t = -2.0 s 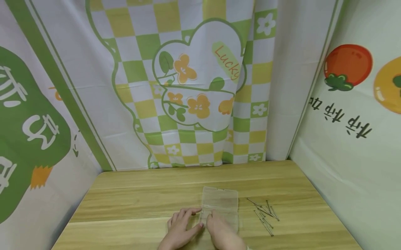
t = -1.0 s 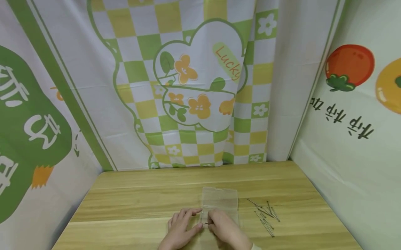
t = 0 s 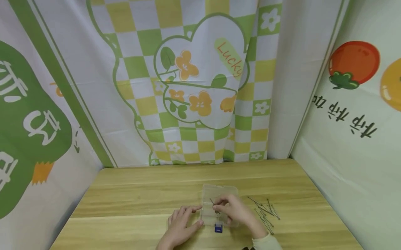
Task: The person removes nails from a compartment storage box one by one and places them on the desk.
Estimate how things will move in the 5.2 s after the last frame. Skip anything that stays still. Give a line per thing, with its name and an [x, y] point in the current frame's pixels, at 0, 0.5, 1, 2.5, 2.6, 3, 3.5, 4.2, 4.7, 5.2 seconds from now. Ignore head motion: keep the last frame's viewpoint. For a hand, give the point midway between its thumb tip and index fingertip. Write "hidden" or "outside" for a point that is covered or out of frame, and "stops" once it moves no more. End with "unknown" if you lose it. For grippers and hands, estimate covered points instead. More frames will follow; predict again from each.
thin metal nail: [213, 203] [238, 199] [270, 200] hidden hidden [276, 209] stops
right hand: [216, 206] [238, 200] [269, 202] unknown

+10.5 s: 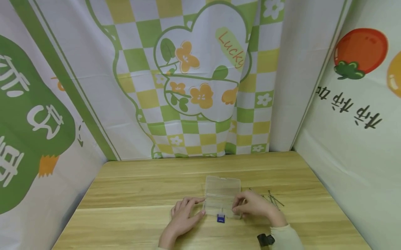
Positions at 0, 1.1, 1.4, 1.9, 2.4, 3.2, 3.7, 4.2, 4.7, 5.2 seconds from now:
thin metal nail: [236, 208] [264, 196] [266, 196] [264, 196] [262, 196] hidden hidden hidden hidden hidden
right hand: [236, 208] [266, 196] [268, 197] [268, 198] [265, 197] [242, 197] [232, 205] [232, 211] stops

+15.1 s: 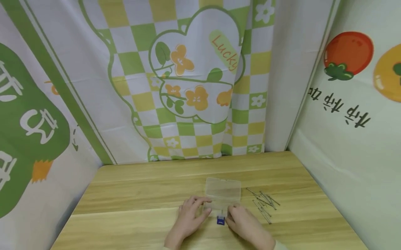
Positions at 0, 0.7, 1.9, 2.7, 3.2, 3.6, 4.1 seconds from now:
thin metal nail: hidden hidden hidden [230, 220] [231, 208] [239, 197] [262, 191]
right hand: [229, 218] [233, 218] [238, 217] [234, 216] [232, 204] [241, 196] [264, 189]

